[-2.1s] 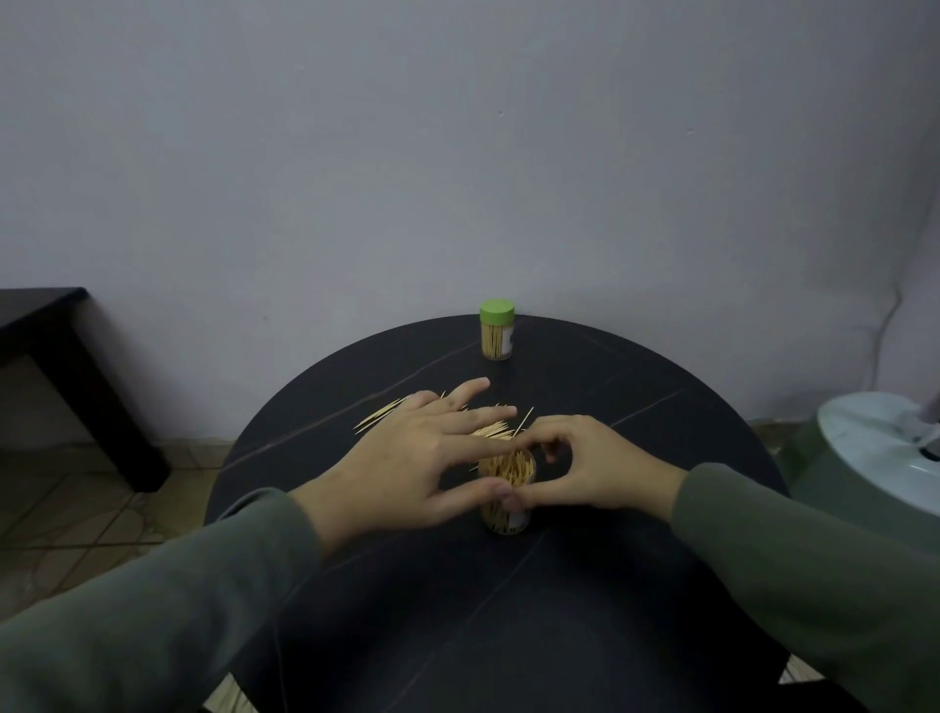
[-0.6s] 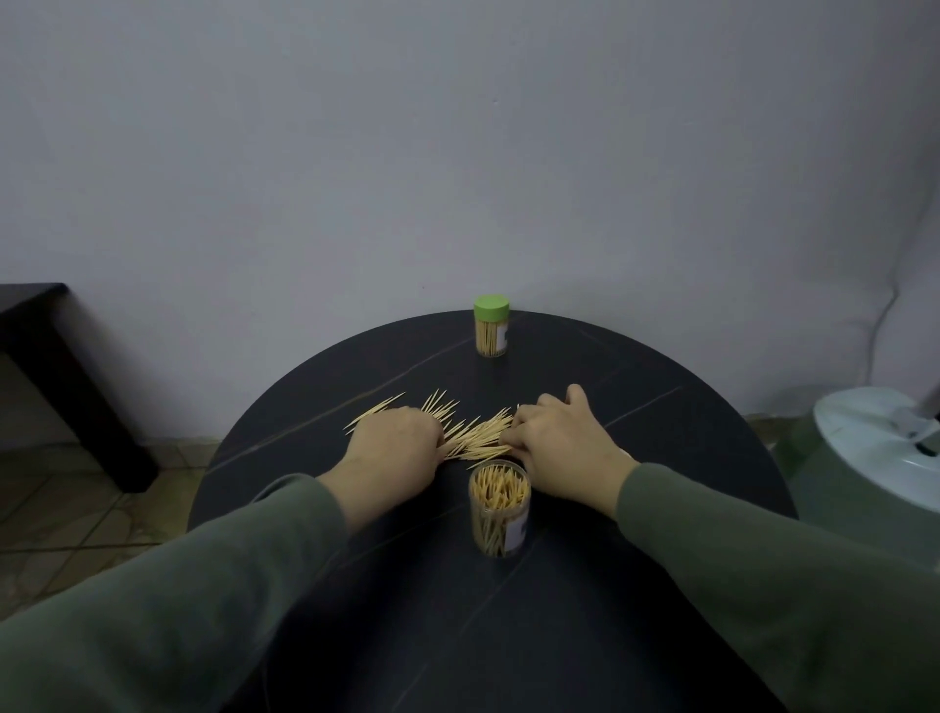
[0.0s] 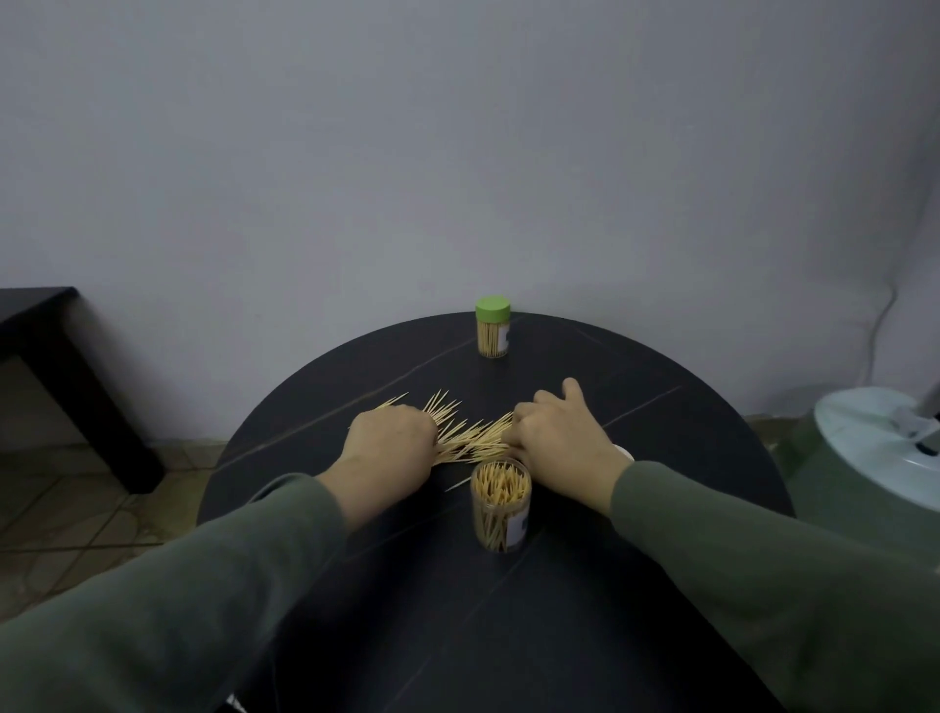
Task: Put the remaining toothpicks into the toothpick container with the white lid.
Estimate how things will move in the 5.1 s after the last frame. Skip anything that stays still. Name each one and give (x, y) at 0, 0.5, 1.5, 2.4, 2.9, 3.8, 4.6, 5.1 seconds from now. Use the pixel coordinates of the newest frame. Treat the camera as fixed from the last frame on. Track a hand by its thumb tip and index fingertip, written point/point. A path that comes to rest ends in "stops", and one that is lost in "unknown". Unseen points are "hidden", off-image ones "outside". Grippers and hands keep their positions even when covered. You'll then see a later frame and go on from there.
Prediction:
bunch of wooden toothpicks: hidden hidden (496, 411) (486, 453) (488, 455) hidden hidden hidden
bunch of wooden toothpicks: hidden (510, 440) (517, 386) (505, 447) (502, 453) hidden hidden hidden
left hand: (432, 437)/(425, 437) (426, 426)/(422, 430) (501, 419)/(510, 423) (497, 464)/(499, 458) (502, 457)/(516, 446) (504, 464)/(532, 423) (496, 483)/(523, 441) (497, 539)/(524, 451)
right hand: (502, 443)/(507, 444) (504, 439)/(504, 439) (513, 397)/(497, 386) (499, 454)/(491, 441) (498, 459)/(489, 445) (498, 516)/(487, 468) stops

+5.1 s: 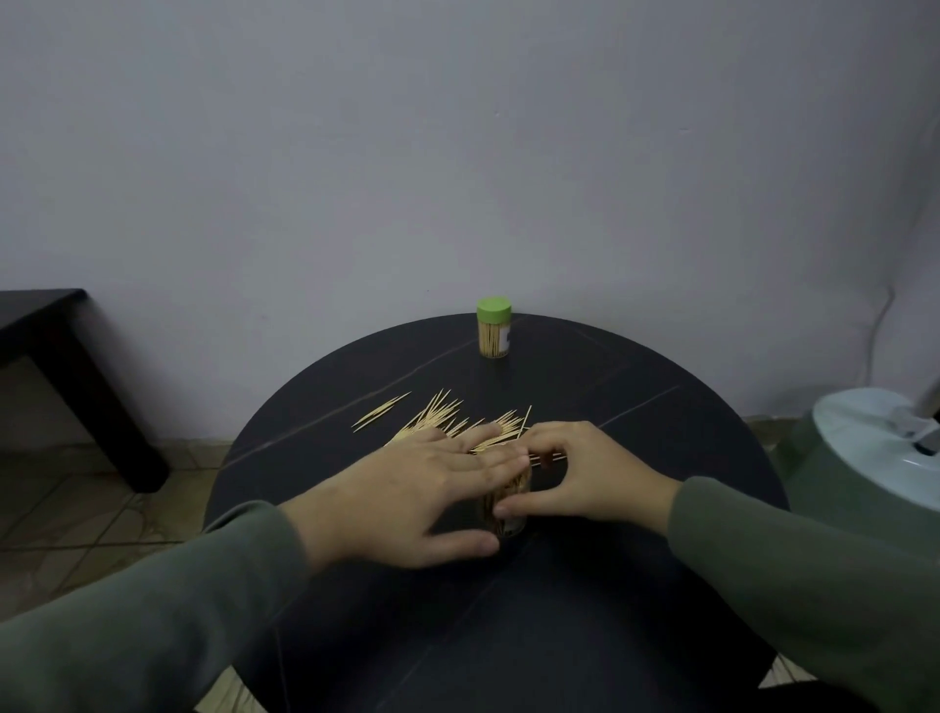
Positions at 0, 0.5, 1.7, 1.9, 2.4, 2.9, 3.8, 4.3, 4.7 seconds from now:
bunch of wooden toothpicks: hidden hidden hidden hidden hidden hidden (446, 424) (472, 383) (472, 387)
bunch of wooden toothpicks: hidden hidden hidden hidden hidden (495, 429) (505, 418) (504, 383) (502, 412)
left hand: (497, 531)/(524, 447) (497, 499)/(512, 453) (419, 473)/(419, 467) (425, 460)/(419, 434) (434, 445)/(427, 435) (430, 443)/(425, 443) (448, 417)/(446, 420) (473, 386)/(482, 380) (469, 394)/(485, 391)
right hand: (494, 505)/(489, 468) (492, 505)/(481, 455) (535, 449)/(533, 415) (524, 437)/(516, 424) (488, 438)/(475, 422) (500, 438)/(495, 438) (505, 413)/(495, 407) (501, 397)/(487, 384) (497, 421)/(482, 408)

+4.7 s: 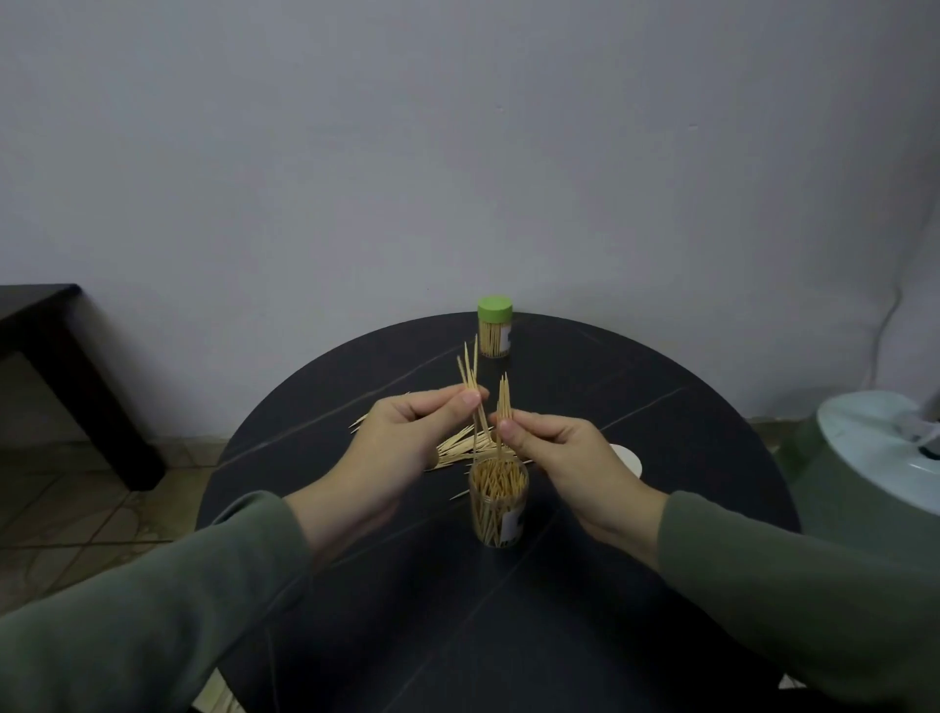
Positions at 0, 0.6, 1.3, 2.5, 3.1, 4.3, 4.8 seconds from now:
bunch of wooden toothpicks: (473, 390) (482, 443) (488, 466) hidden hidden hidden hidden
bunch of wooden toothpicks: (504, 416) (504, 437) (502, 459) hidden hidden hidden hidden
left hand: (470, 397)/(487, 394) (480, 451)/(491, 443) (495, 468)/(497, 450) (517, 439)/(522, 427) (502, 472)/(502, 394) (474, 444)/(500, 421) (475, 477)/(475, 466)
right hand: (498, 425)/(483, 412) (500, 445)/(482, 435) (490, 447)/(479, 449) (486, 499)/(485, 457) (488, 482)/(488, 429) (508, 520)/(487, 456) (569, 471)/(548, 462)

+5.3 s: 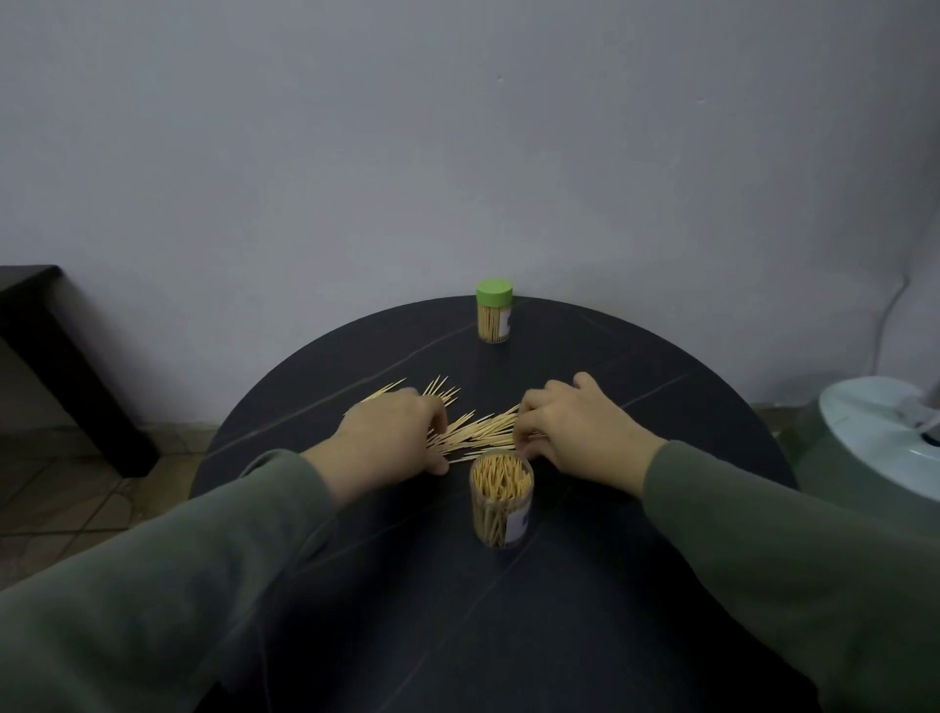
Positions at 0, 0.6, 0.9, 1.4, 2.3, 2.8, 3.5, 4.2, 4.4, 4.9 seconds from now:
bunch of wooden toothpicks: hidden hidden hidden (447, 431) (467, 359) (488, 413) (486, 430) hidden hidden hidden
bunch of wooden toothpicks: hidden hidden hidden (503, 431) (522, 360) (511, 431) (505, 458) hidden hidden hidden
left hand: (449, 459)/(445, 427) (443, 443)/(439, 430) (440, 441)/(432, 435) (436, 435)/(432, 433) (465, 360)/(480, 352) (487, 424)/(502, 418) (483, 440)/(493, 428) (486, 465)/(494, 409) (481, 456)/(475, 451) (516, 462)/(527, 425)
right hand: (515, 443)/(511, 437) (500, 438)/(485, 424) (503, 436)/(494, 432) (503, 433)/(493, 429) (519, 368)/(507, 359) (504, 432)/(492, 425) (499, 454)/(491, 444) (502, 476)/(487, 428) (498, 510)/(481, 430) (488, 513)/(485, 469)

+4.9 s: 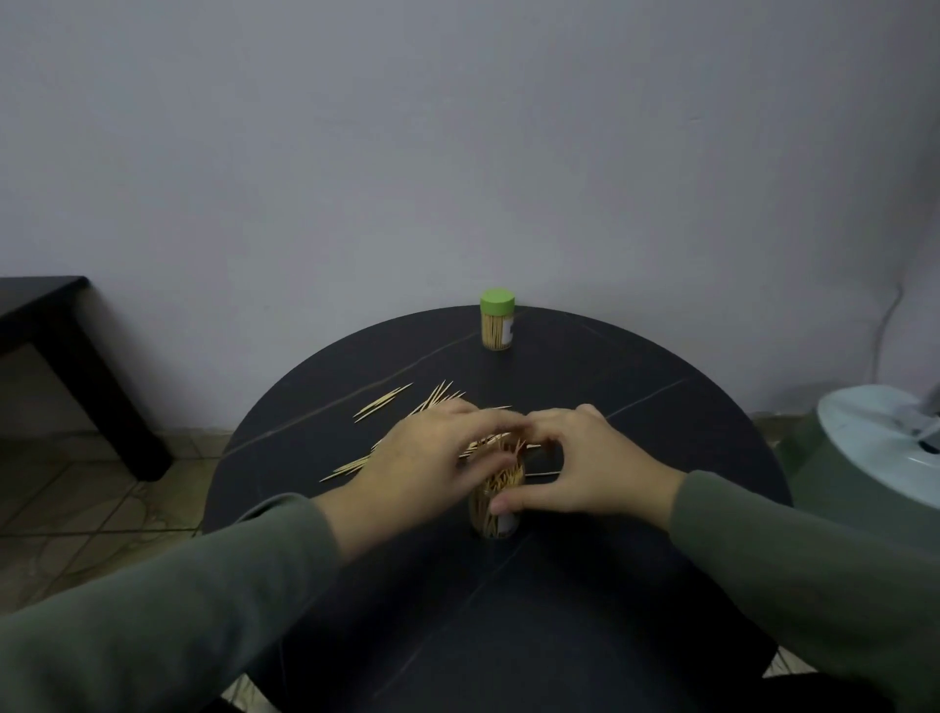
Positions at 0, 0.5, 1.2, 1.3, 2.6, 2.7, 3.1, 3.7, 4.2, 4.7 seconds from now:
bunch of wooden toothpicks: hidden hidden hidden hidden hidden hidden hidden (456, 442) (447, 433) (469, 387)
bunch of wooden toothpicks: hidden hidden hidden hidden hidden hidden hidden (507, 439) (515, 430) (524, 379)
left hand: (516, 456)/(527, 424) (489, 456)/(500, 410) (498, 481)/(510, 449) (492, 473)/(507, 430) (415, 497)/(416, 497) (430, 482)/(431, 481) (450, 454)/(441, 432) (452, 441)/(440, 441) (440, 428)/(439, 423) (472, 382)/(483, 381)
right hand: (490, 502)/(488, 464) (492, 499)/(488, 456) (494, 495)/(482, 452) (494, 497)/(482, 453) (532, 453)/(527, 453) (530, 446)/(525, 443) (522, 431)/(498, 400) (519, 432)/(503, 427) (518, 425)/(506, 418) (520, 388)/(504, 377)

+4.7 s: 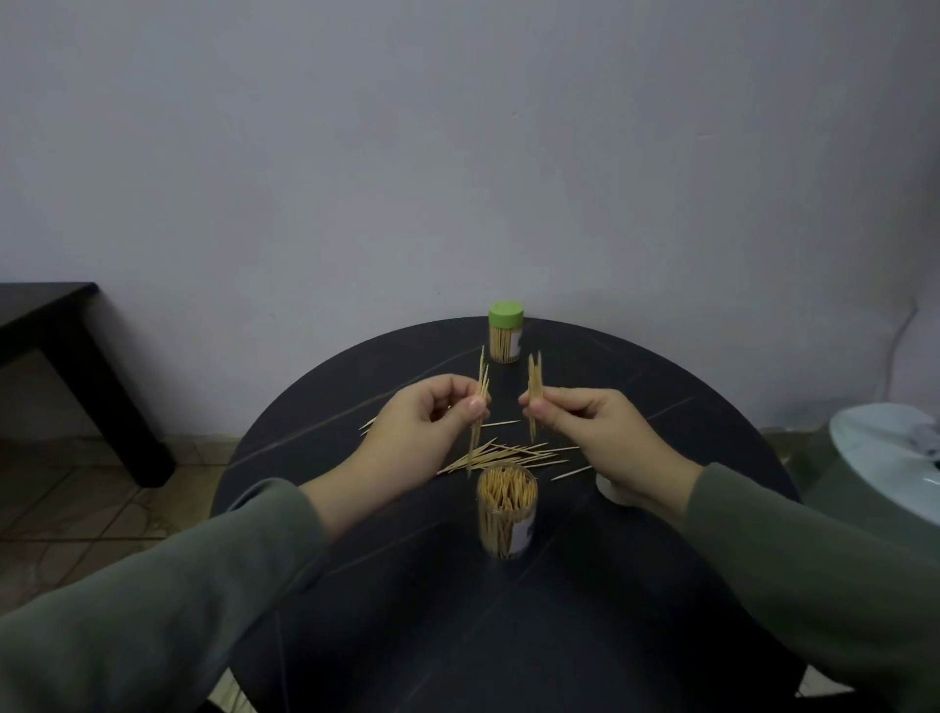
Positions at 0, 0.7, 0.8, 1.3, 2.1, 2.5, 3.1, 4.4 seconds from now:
bunch of wooden toothpicks: (479, 404) (489, 394) (489, 402) (491, 454) (497, 478) hidden hidden hidden
bunch of wooden toothpicks: (535, 397) (522, 429) (520, 433) (513, 460) (512, 477) hidden hidden hidden
left hand: (481, 399)/(493, 398) (486, 394)/(502, 393) (486, 403)/(502, 401) (489, 458)/(500, 457) (514, 468)/(517, 405) (514, 516)/(535, 423) (501, 513)/(522, 455) (484, 472)/(503, 441)
right hand: (531, 406)/(515, 395) (518, 439)/(496, 432) (517, 444)/(495, 436) (510, 469)/(492, 463) (509, 473)/(495, 449) (507, 528)/(487, 460) (505, 525)/(490, 477) (549, 500)/(504, 451)

